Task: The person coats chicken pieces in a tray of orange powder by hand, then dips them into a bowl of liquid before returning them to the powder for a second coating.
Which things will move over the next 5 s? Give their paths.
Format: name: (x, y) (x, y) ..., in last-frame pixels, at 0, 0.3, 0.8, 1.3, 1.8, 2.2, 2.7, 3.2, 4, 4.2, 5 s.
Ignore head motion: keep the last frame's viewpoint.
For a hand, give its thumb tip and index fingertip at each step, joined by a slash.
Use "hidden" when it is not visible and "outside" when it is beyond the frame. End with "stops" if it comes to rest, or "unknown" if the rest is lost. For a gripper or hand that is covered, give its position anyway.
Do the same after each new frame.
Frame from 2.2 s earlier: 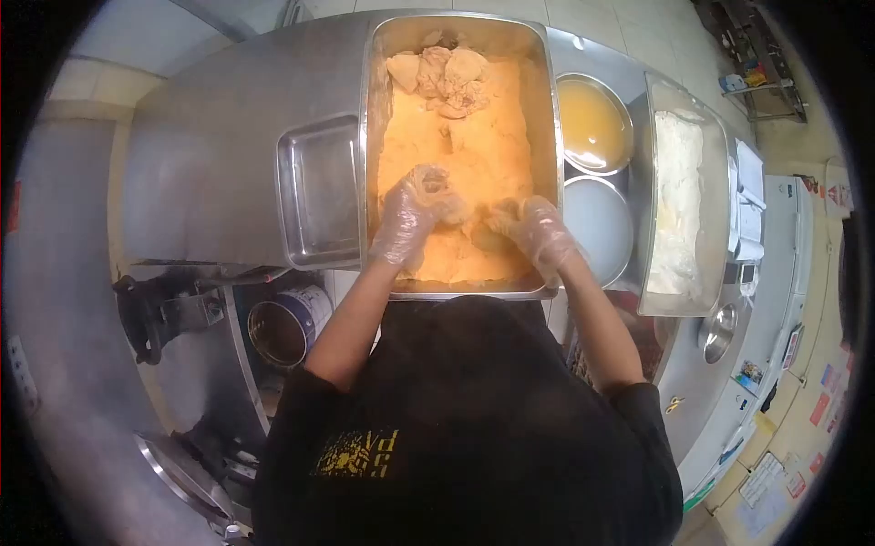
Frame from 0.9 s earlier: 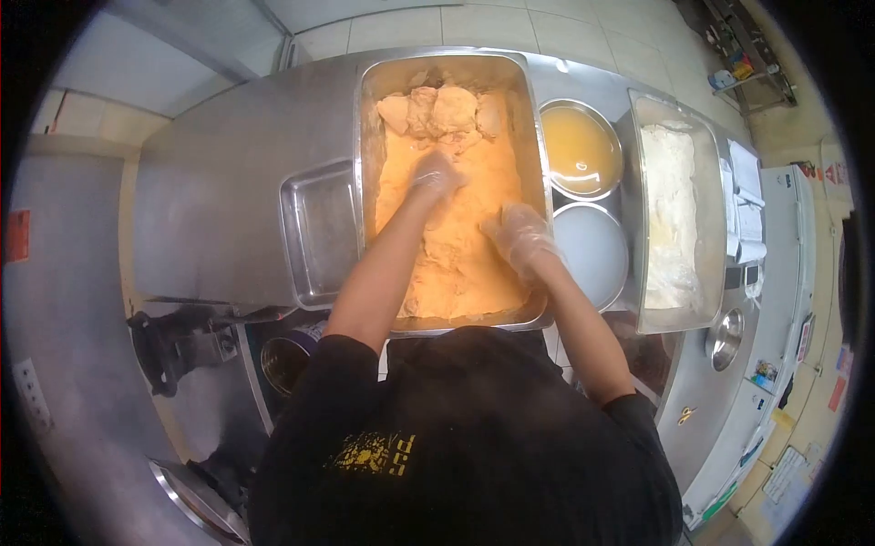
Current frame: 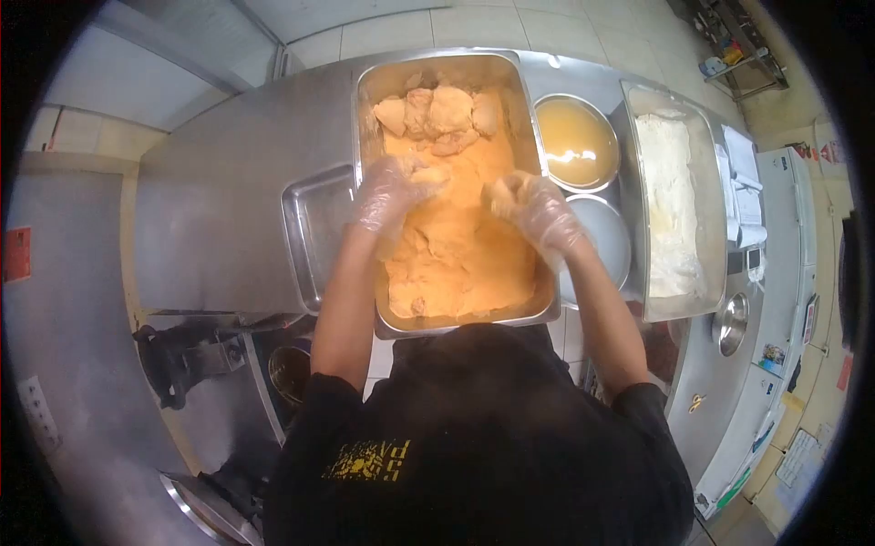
powder-coated chicken piece: (429, 177) (439, 107) (444, 110) (444, 110) (444, 110) (444, 110) (444, 110) hidden hidden hidden hidden
powder-coated chicken piece: (506, 195) (504, 111) (488, 100) stops
powder-coated chicken piece: hidden hidden hidden hidden (444, 246) (427, 234) (423, 189) (403, 106) stops
powder-coated chicken piece: hidden hidden hidden hidden (502, 231) (496, 240) (494, 201) (449, 115) stops
powder-coated chicken piece: hidden hidden hidden hidden hidden hidden hidden hidden (497, 205) (511, 183) (508, 160)
powder-coated chicken piece: hidden hidden hidden hidden hidden hidden hidden hidden (401, 228) (412, 206) (425, 177)
left hand: (438, 183)/(424, 174) (460, 116)/(441, 99) (466, 237)/(447, 216) (442, 252)/(435, 244) (457, 258)/(448, 239) (443, 249)/(431, 224) (437, 189)/(429, 166) (420, 248)/(416, 226) (416, 248)/(406, 215) (425, 217)/(415, 190) (435, 181)/(435, 162)
right hand: (494, 204)/(499, 194) (491, 143)/(502, 129) (504, 252)/(508, 250) (499, 276)/(504, 255) (497, 240)/(502, 226) (488, 247)/(498, 234) (486, 200)/(503, 190) (461, 204)/(453, 195) (491, 208)/(495, 204) (494, 188)/(499, 177) (500, 168)/(494, 149)

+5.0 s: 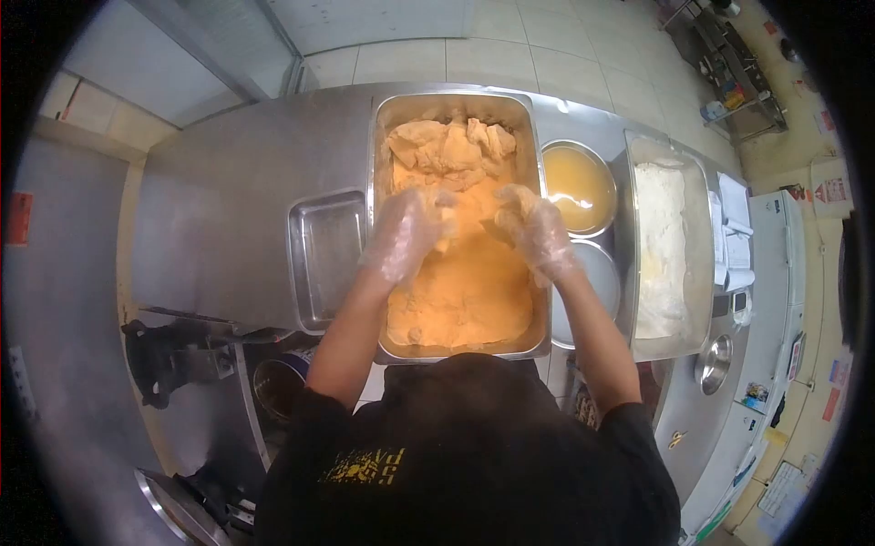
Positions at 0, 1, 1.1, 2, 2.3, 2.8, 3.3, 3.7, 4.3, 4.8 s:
powder-coated chicken piece: (514, 205) (494, 179) stops
powder-coated chicken piece: (437, 216) hidden hidden hidden hidden (429, 259) (433, 230) (433, 218) hidden hidden
powder-coated chicken piece: hidden hidden hidden (481, 291) (496, 282) (484, 292) (501, 239) (506, 224) (495, 152) (495, 152)
left hand: (447, 220)/(447, 202) (419, 269)/(407, 256) (429, 268)/(411, 257) (446, 274)/(440, 240) (451, 271)/(439, 238) (439, 249)/(428, 222) (443, 244)/(427, 211) (440, 222)/(427, 199) (435, 301)/(428, 265) (441, 311)/(425, 281)
right hand: (507, 212)/(503, 194) (472, 291)/(474, 284) (474, 279)/(477, 269) (480, 296)/(489, 284) (485, 288)/(495, 277) (483, 300)/(491, 284) (501, 252)/(516, 241) (507, 238)/(508, 224) (492, 285)/(492, 274) (475, 325)/(480, 313)

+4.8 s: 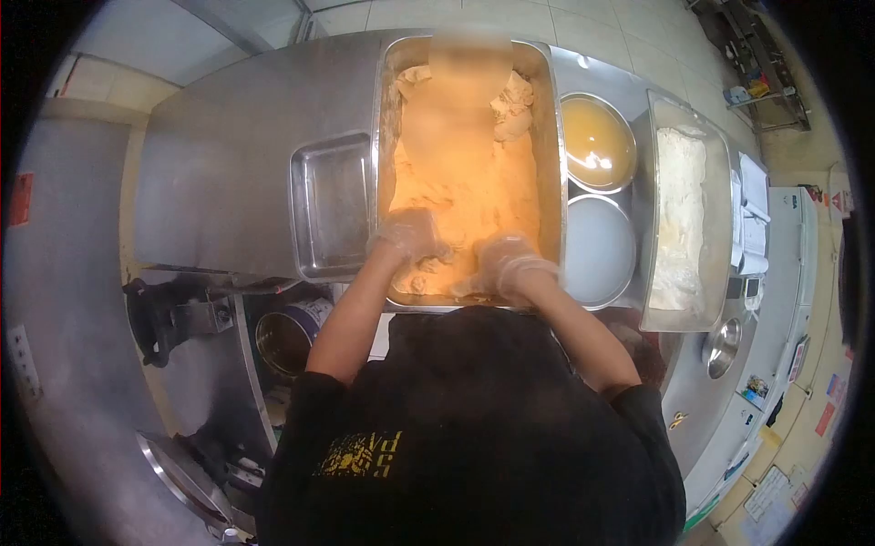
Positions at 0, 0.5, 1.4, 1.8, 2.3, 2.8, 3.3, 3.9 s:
powder-coated chicken piece: hidden hidden (439, 218) (436, 217) (427, 195) (431, 182) (447, 213) (445, 124)
powder-coated chicken piece: hidden hidden (503, 237) (490, 238) (518, 208) (530, 178) (488, 231) (550, 120)
left hand: (447, 258)/(431, 226) (430, 234)/(426, 214) (444, 224)/(434, 208) (442, 218)/(429, 201) (441, 203)/(431, 187) (445, 181)/(436, 164) (457, 227)/(455, 206) (434, 114)/(429, 102)
right hand: (483, 275)/(488, 263) (455, 274)/(469, 262) (506, 250)/(516, 237) (487, 248)/(499, 239) (513, 219)/(512, 205) (532, 185)/(523, 174) (484, 239)/(479, 230) (545, 133)/(547, 121)

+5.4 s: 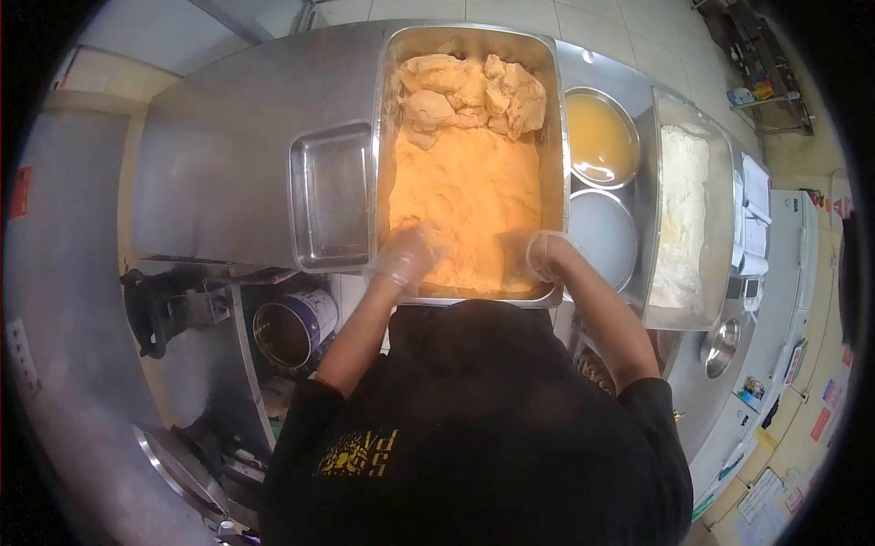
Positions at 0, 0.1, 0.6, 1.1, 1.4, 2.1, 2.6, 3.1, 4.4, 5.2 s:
powder-coated chicken piece: hidden hidden (434, 243) (471, 130) (495, 136) stops
left hand: (453, 249)/(444, 231) (450, 233)/(445, 224) (445, 237)/(438, 229) (469, 195)/(451, 165) (476, 250)/(469, 197) (454, 260)/(444, 241) (433, 224)/(430, 207) (446, 230)/(428, 231) (444, 226)/(437, 215) (458, 253)/(459, 236)
right hand: (507, 275)/(508, 264) (507, 271)/(509, 257) (503, 222)/(521, 199) (505, 208)/(521, 203) (499, 219)/(505, 200) (479, 269)/(486, 254) (490, 253)/(492, 249) (499, 261)/(500, 252) (485, 210)/(484, 194) (495, 234)/(492, 215)

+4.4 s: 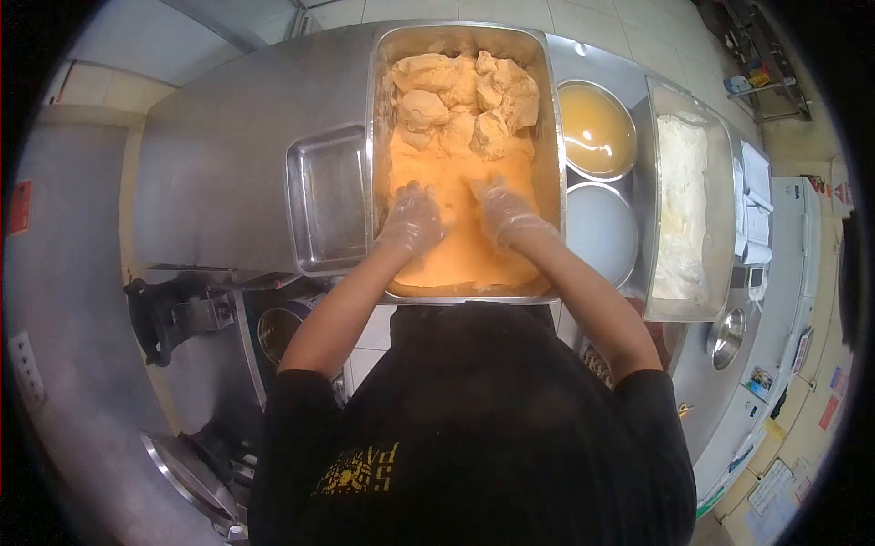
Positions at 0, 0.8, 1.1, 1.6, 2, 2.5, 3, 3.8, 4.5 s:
handful of coated chicken pieces: hidden hidden hidden hidden hidden hidden (429, 107) (431, 129) (427, 124)
handful of coated chicken pieces: hidden hidden hidden hidden hidden (508, 126) (503, 141) (503, 145) (509, 151)
left hand: (441, 225)/(434, 214) (455, 251)/(456, 235) (468, 163)/(475, 157) (474, 158)/(471, 148) (470, 172)/(473, 164) (447, 164)/(446, 151) (429, 106)/(419, 98) (447, 145)/(438, 132) (426, 113)/(418, 111)
right hand: (482, 207)/(480, 192) (492, 231)/(489, 212) (469, 180)/(464, 173) (450, 187)/(452, 171) (490, 154)/(496, 153) (489, 113)/(499, 114) (491, 141)/(496, 140) (484, 137)/(485, 136) (513, 160)/(510, 159)

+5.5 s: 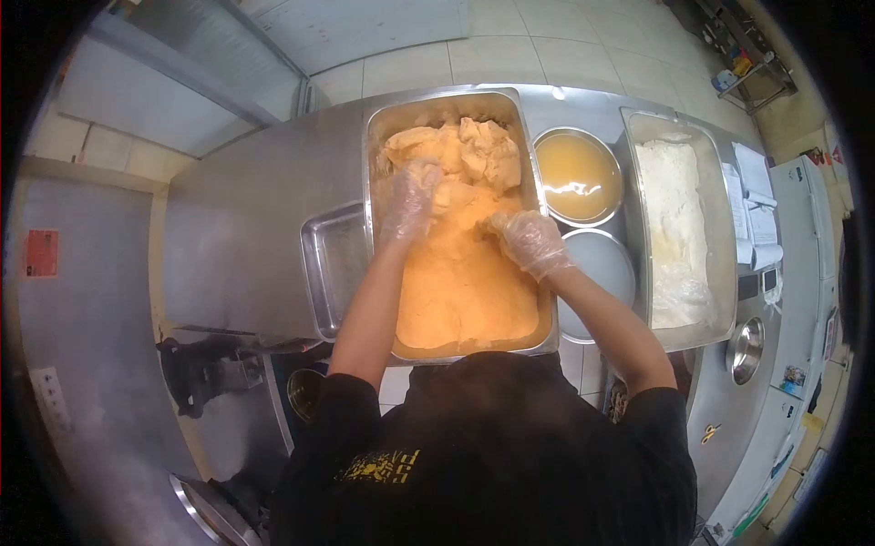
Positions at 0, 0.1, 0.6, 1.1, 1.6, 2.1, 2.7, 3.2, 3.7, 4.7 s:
handful of coated chicken pieces: (437, 194) (452, 186) (494, 173) (425, 233) (434, 228) (417, 212) (417, 229) (419, 230) (422, 231) (560, 148)
handful of coated chicken pieces: (500, 225) (498, 225) (502, 222) (499, 226) (487, 224) (484, 194) (576, 155) (567, 175) (568, 171) (585, 161)
left hand: (440, 174)/(436, 169) (463, 169)/(457, 161) (501, 166)/(494, 155) (425, 215)/(408, 207) (431, 211)/(417, 209) (426, 210)/(416, 200) (422, 214)/(406, 202) (423, 218)/(405, 206) (428, 220)/(414, 208) (572, 144)/(556, 135)
right hand: (509, 232)/(500, 228) (508, 232)/(498, 228) (506, 231)/(502, 228) (509, 231)/(501, 227) (498, 226)/(496, 223) (487, 201)/(479, 190) (573, 143)/(569, 155) (576, 172)/(577, 166) (580, 165)/(579, 163) (599, 159)/(595, 156)

